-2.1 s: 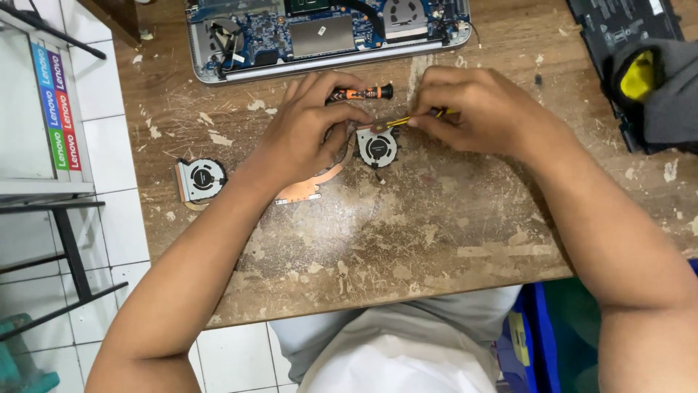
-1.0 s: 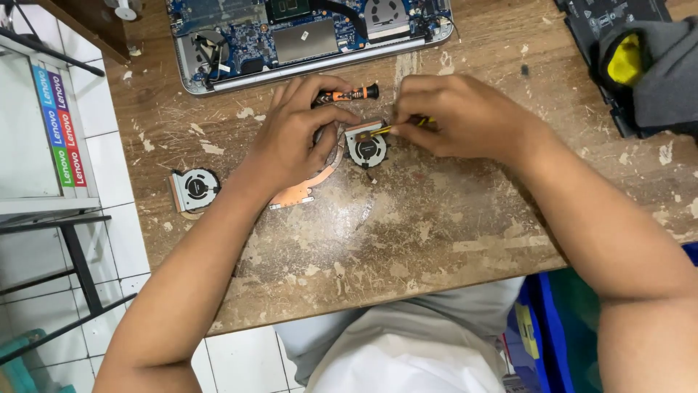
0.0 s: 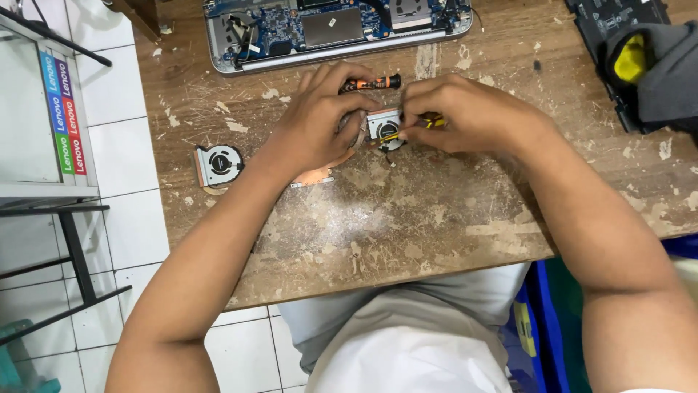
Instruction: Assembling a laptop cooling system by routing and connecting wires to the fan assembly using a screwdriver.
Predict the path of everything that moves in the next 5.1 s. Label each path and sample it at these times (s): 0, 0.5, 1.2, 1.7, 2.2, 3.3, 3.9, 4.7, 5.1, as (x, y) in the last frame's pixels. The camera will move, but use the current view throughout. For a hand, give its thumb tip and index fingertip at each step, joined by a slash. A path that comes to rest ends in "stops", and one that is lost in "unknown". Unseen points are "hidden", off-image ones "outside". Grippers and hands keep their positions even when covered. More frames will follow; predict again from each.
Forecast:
small yellow-handled brush: (408, 131) (416, 122) (416, 129) (420, 122) (406, 121) (424, 123) (418, 116) (424, 109) (424, 109)
right hand: (403, 137)/(406, 134) (414, 130)/(417, 124) (417, 136)/(415, 132) (417, 126)/(420, 123) (403, 128)/(409, 126) (423, 130)/(428, 127) (414, 123)/(424, 125) (420, 117)/(428, 117) (421, 115)/(428, 112)

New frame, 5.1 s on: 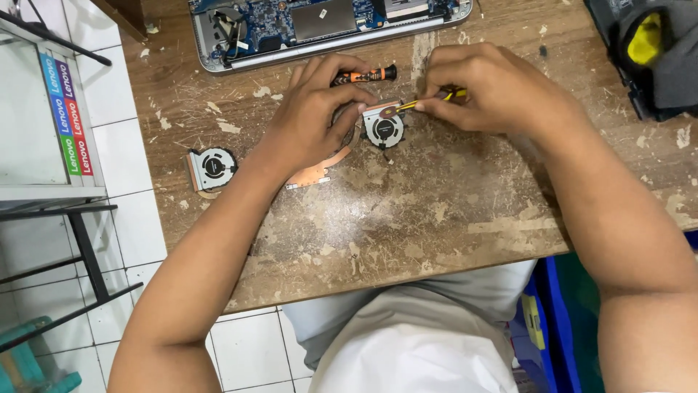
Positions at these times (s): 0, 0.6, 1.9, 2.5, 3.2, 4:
small yellow-handled brush: (422, 103) (399, 109) (413, 105) (410, 103) (425, 98) (430, 107)
left hand: (362, 116)/(374, 104) (360, 114)/(373, 103) (347, 109)/(374, 103) (351, 111)/(375, 105) (353, 113)/(376, 105) (362, 124)/(375, 108)
right hand: (418, 109)/(426, 105) (400, 109)/(410, 106) (412, 110)/(423, 106) (410, 109)/(417, 108) (424, 102)/(431, 101) (428, 111)/(434, 108)

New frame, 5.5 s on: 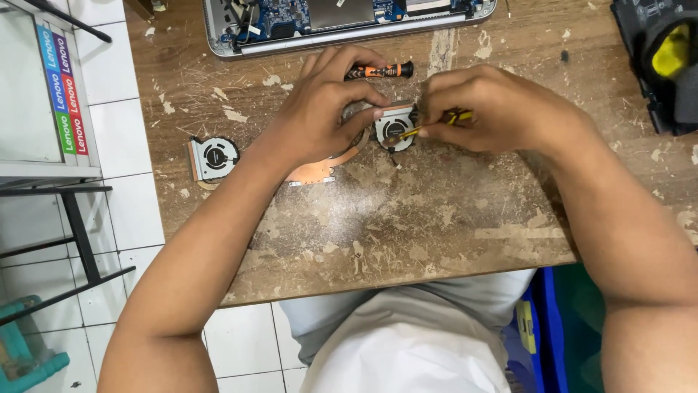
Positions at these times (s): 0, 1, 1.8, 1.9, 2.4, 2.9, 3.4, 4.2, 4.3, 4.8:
small yellow-handled brush: (428, 127) (436, 114) (435, 107) (422, 111) (420, 114) (414, 112) (410, 107) (465, 95) (471, 90) (414, 118)
left hand: (380, 121)/(384, 110) (382, 121)/(385, 108) (381, 122)/(385, 109) (382, 122)/(385, 109) (380, 117)/(385, 107) (377, 115)/(386, 105) (372, 110)/(385, 106) (359, 106)/(385, 106) (359, 107)/(385, 106) (373, 116)/(385, 108)
right hand: (427, 130)/(431, 129) (437, 124)/(442, 120) (432, 117)/(442, 115) (424, 118)/(435, 117) (419, 121)/(428, 120) (415, 119)/(422, 117) (408, 111)/(421, 110) (464, 99)/(476, 96) (468, 96)/(481, 91) (414, 126)/(420, 125)

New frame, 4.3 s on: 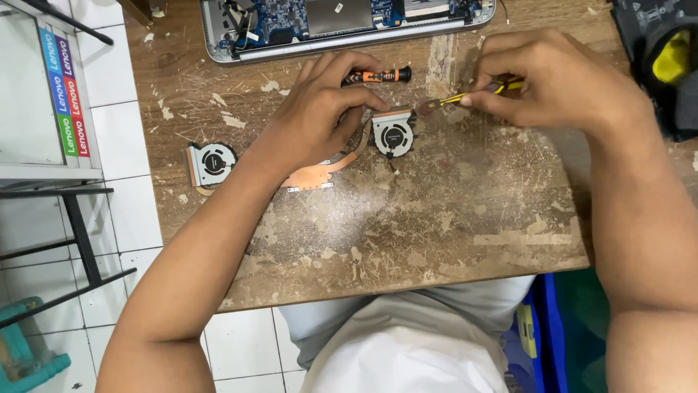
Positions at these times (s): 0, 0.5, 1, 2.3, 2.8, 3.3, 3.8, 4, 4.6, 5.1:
small yellow-handled brush: (470, 96) (413, 124) (418, 134) (418, 124) (421, 140) (436, 125) (421, 142) (433, 135) (427, 139) (449, 116)
left hand: (357, 113)/(384, 112) (371, 121)/(383, 114) (374, 125)/(383, 114) (375, 129)/(382, 116) stops
right hand: (466, 102)/(480, 97) (412, 132)/(418, 131) (416, 145)/(424, 143) (416, 138)/(422, 140) (421, 147)/(431, 152) (433, 137)/(438, 136) (419, 149)/(426, 148) (429, 146)/(434, 146) (424, 148)/(433, 149) (445, 130)/(452, 129)

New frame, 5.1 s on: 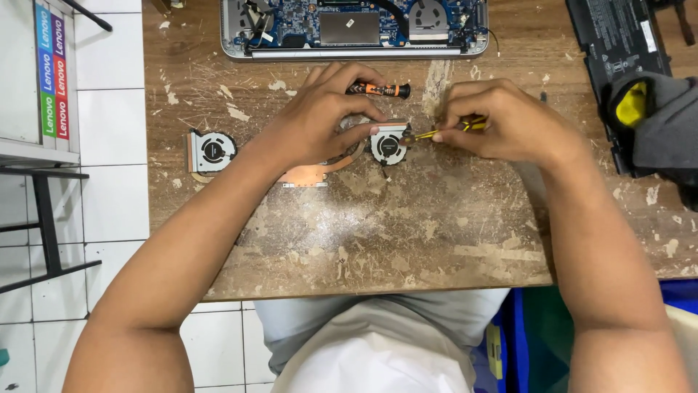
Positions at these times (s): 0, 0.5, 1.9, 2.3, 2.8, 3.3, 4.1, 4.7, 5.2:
small yellow-handled brush: (443, 132) (435, 145) (417, 147) (427, 144) (426, 145) (423, 153) (441, 133) (432, 128) (419, 127)
right hand: (439, 144)/(445, 144) (436, 153)/(440, 153) (415, 154)/(421, 155) (425, 150)/(432, 154) (420, 157)/(426, 156) (423, 159)/(428, 156) (438, 142)/(443, 142) (428, 137)/(435, 138) (416, 136)/(423, 135)

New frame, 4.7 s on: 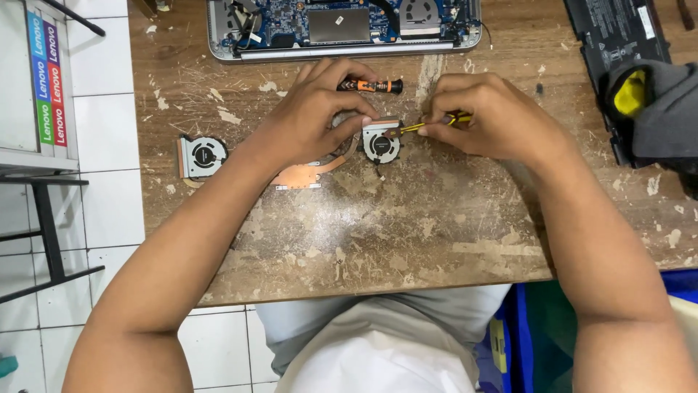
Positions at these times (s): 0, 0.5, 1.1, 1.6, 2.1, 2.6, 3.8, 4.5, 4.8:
small yellow-handled brush: (428, 124) (414, 124) (419, 120) (429, 119) (444, 119) (436, 128) (444, 139) (434, 131) (436, 125)
right hand: (424, 134)/(430, 135) (411, 133)/(418, 131) (416, 129)/(426, 130) (428, 127)/(432, 128) (440, 128)/(450, 129) (435, 137)/(449, 137) (440, 151)/(452, 145) (431, 140)/(440, 137) (432, 133)/(442, 131)

